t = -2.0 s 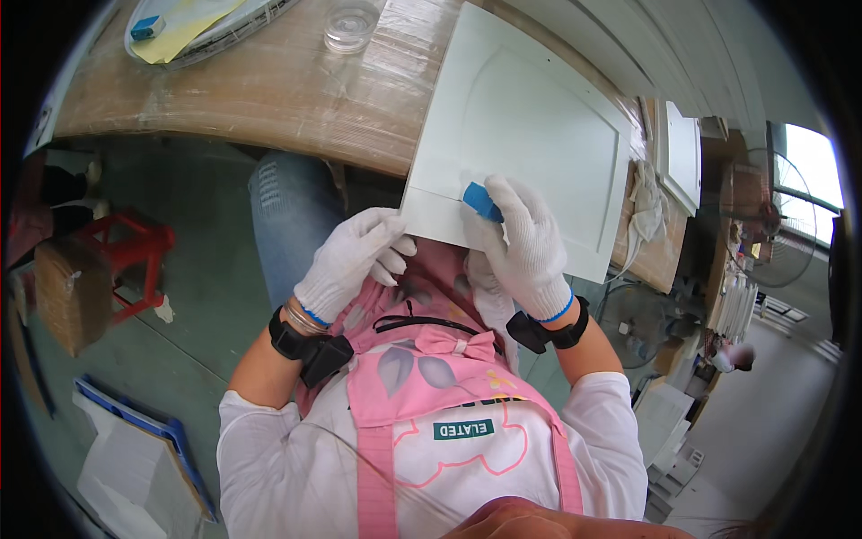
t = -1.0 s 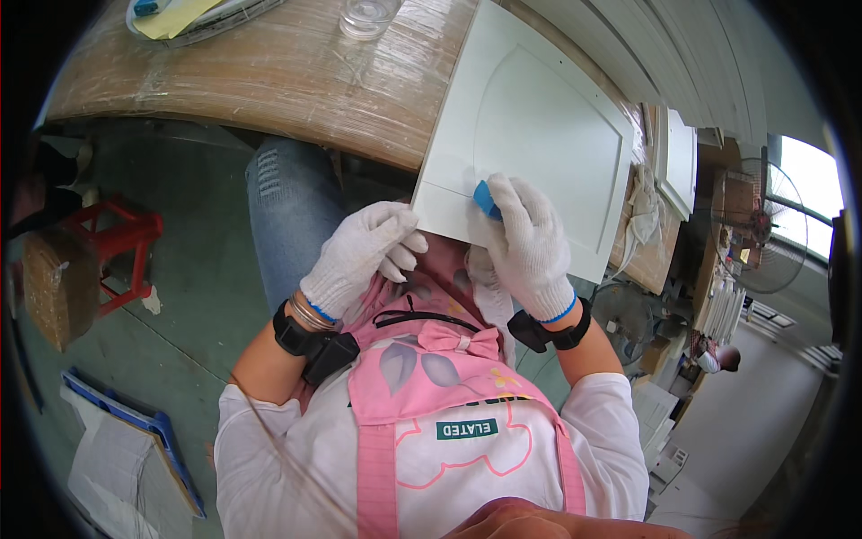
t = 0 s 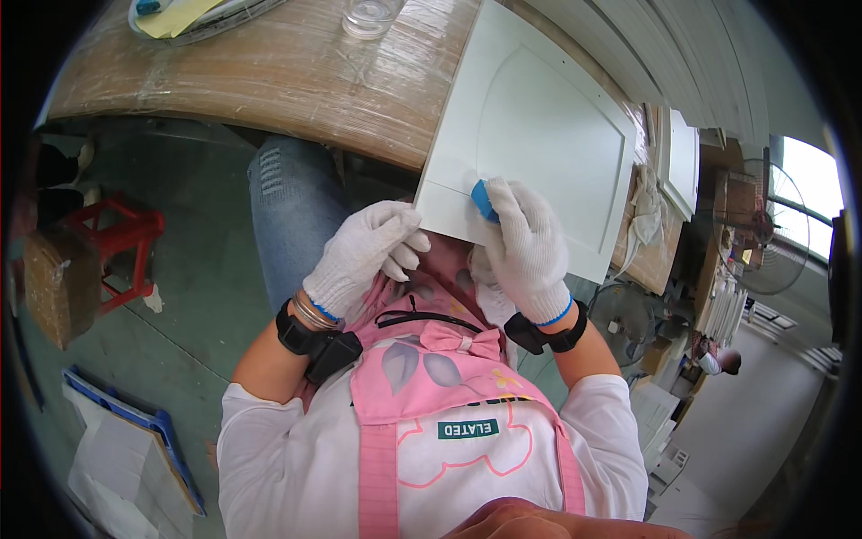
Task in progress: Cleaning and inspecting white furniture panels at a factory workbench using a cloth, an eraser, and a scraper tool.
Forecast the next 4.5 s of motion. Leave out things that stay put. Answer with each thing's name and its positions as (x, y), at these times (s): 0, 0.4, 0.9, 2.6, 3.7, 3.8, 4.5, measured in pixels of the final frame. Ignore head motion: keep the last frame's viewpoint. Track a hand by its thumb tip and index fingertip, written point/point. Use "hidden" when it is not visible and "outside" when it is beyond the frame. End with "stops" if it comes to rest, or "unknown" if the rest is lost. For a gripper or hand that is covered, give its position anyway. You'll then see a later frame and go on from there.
blue-sleeved eraser: (482, 199) (488, 202) (485, 199) (490, 201) (547, 211) (547, 211) (544, 167)
right hand: (492, 223)/(493, 181) (493, 224)/(495, 182) (492, 224)/(495, 183) (496, 223)/(498, 184) (559, 223)/(558, 192) (560, 221)/(557, 192) (567, 170)/(543, 145)

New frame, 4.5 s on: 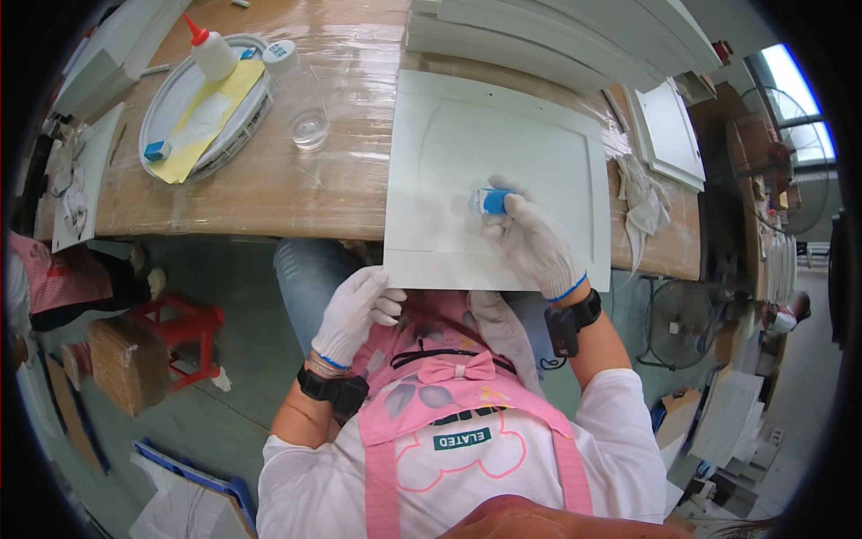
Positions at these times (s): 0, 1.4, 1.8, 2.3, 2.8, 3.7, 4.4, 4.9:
blue-sleeved eraser: (492, 201) (428, 152) (428, 144) (433, 131) (433, 130) (438, 110) (440, 107) (450, 97)
right hand: (509, 196)/(488, 181) (442, 164)/(425, 135) (440, 156)/(424, 131) (444, 144)/(431, 119) (445, 138)/(430, 117) (449, 123)/(433, 100) (454, 119)/(439, 95) (460, 110)/(446, 85)

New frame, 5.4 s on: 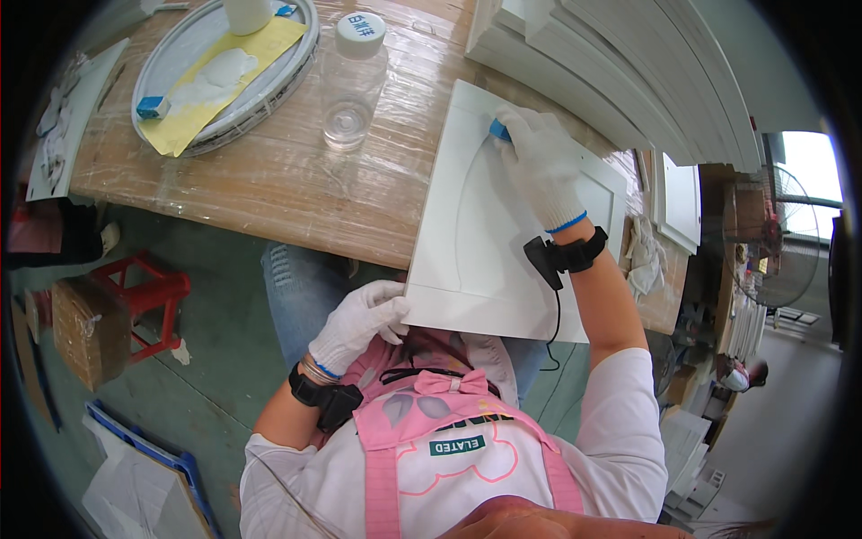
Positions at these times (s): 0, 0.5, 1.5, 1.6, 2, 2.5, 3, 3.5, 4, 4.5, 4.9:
blue-sleeved eraser: (500, 131) (489, 147) (472, 193) (472, 198) (482, 182) (510, 250) (634, 318) (612, 323) (613, 317) (599, 317) (598, 318)
left hand: (405, 300)/(411, 293) (403, 300)/(409, 292) (401, 297)/(407, 292) (401, 297)/(407, 291) (401, 296)/(407, 290) (380, 290)/(386, 288) (363, 279)/(375, 285) (360, 277)/(373, 286) (365, 277)/(379, 289) stops
right hand: (503, 142)/(502, 112) (491, 158)/(489, 133) (474, 211)/(472, 188) (476, 214)/(473, 190) (483, 201)/(481, 173) (511, 264)/(519, 225) (635, 322)/(633, 303) (622, 325)/(610, 310) (609, 325)/(629, 305) (597, 326)/(611, 304) (596, 327)/(607, 307)

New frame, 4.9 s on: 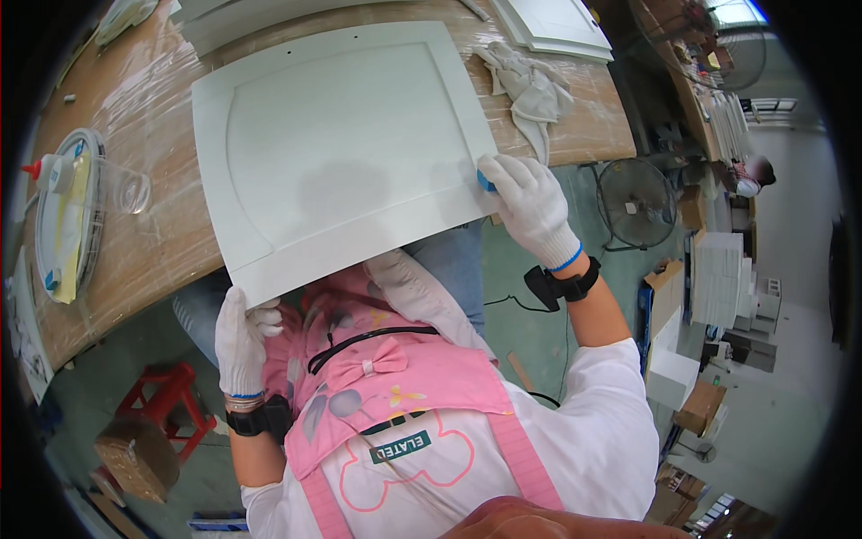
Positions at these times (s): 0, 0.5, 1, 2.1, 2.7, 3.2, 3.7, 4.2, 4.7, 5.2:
blue-sleeved eraser: (486, 179) (487, 175) (486, 177) (489, 179) (498, 85) (450, 34) (457, 28) (333, 80) (199, 250) (64, 261)
left hand: (230, 288)/(257, 286) (230, 287)/(258, 286) (232, 288)/(259, 286) (231, 287)/(259, 286) (232, 289)/(258, 287) (237, 296)/(259, 297) (233, 295)/(253, 290) (209, 288)/(200, 265) (223, 265)/(207, 238) (72, 258)/(62, 277)
right hand: (496, 191)/(486, 161) (500, 187)/(489, 158) (497, 190)/(486, 162) (499, 188)/(486, 162) (502, 94)/(505, 66) (452, 41)/(450, 16) (458, 33)/(461, 14) (364, 71)/(327, 83) (252, 254)/(244, 287) (435, 220)/(418, 238)

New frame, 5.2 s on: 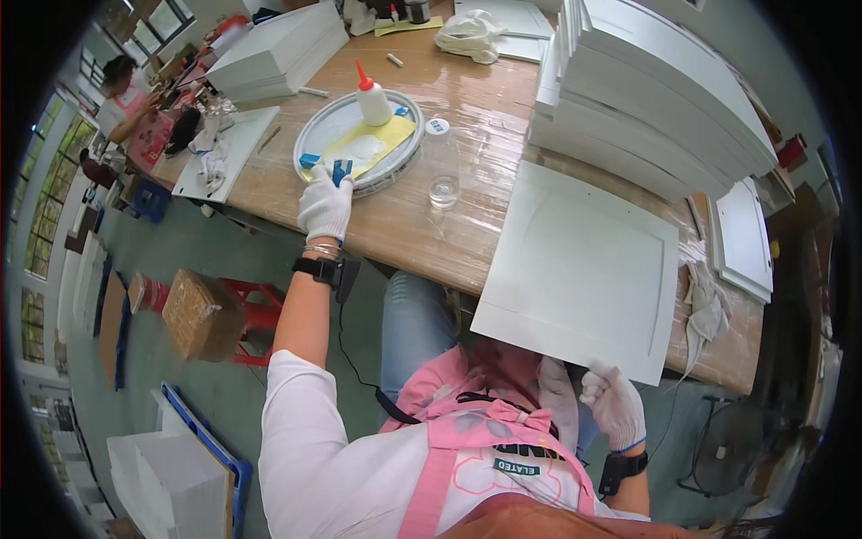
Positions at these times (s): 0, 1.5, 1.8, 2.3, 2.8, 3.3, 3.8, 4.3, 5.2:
white cabinet door panel: (583, 272) (577, 278) (576, 279) (615, 252) (615, 199) (585, 266) (571, 284) stops
white cleaning cloth: (704, 307) (704, 307) (704, 307) (704, 307) (704, 307) (704, 307) (704, 307) (704, 307) (694, 293)
left hand: (347, 177)/(324, 176) (448, 287)/(463, 250) (469, 286)/(486, 250) (516, 228)/(517, 209) (519, 171)/(516, 160) (484, 202)/(480, 204) (494, 229)/(490, 212) (497, 218)/(491, 205) (462, 202)/(431, 177)
right hand: (610, 364)/(591, 370) (584, 388)/(580, 365) (588, 385)/(585, 362) (671, 322)/(672, 304) (692, 238)/(695, 227) (690, 298)/(687, 297) (660, 308)/(658, 310) (663, 297)/(665, 295) (696, 293)/(713, 274)

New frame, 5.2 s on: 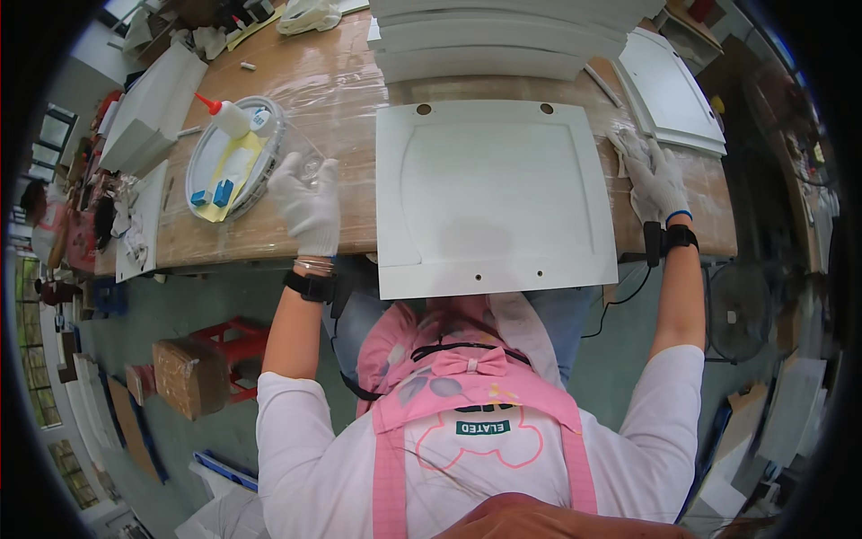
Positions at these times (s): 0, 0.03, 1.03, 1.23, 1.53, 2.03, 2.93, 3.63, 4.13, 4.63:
clear plastic bottle with white cap: (288, 148) (291, 149) (348, 161) (351, 159) (343, 165) (360, 157) (453, 167) (551, 248) (525, 269) (401, 213)
white cleaning cloth: (637, 164) (637, 163) (628, 200) (626, 201) (628, 201) (624, 200) (675, 242) (656, 341) (647, 334) (636, 321)
left hand: (334, 164)/(296, 155) (321, 162)/(275, 157) (334, 160)/(346, 133) (338, 154)/(348, 129) (330, 166)/(336, 141) (341, 157)/(347, 131) (447, 200)/(450, 137) (540, 250)/(564, 224) (512, 271)/(546, 244) (406, 237)/(398, 186)
right hand: (640, 163)/(653, 139) (638, 166)/(651, 142) (649, 211)/(646, 187) (647, 212)/(644, 187) (648, 213)/(644, 188) (648, 214)/(645, 187) (701, 249)/(702, 230) (693, 330)/(681, 318) (679, 322)/(676, 303) (667, 306)/(656, 292)

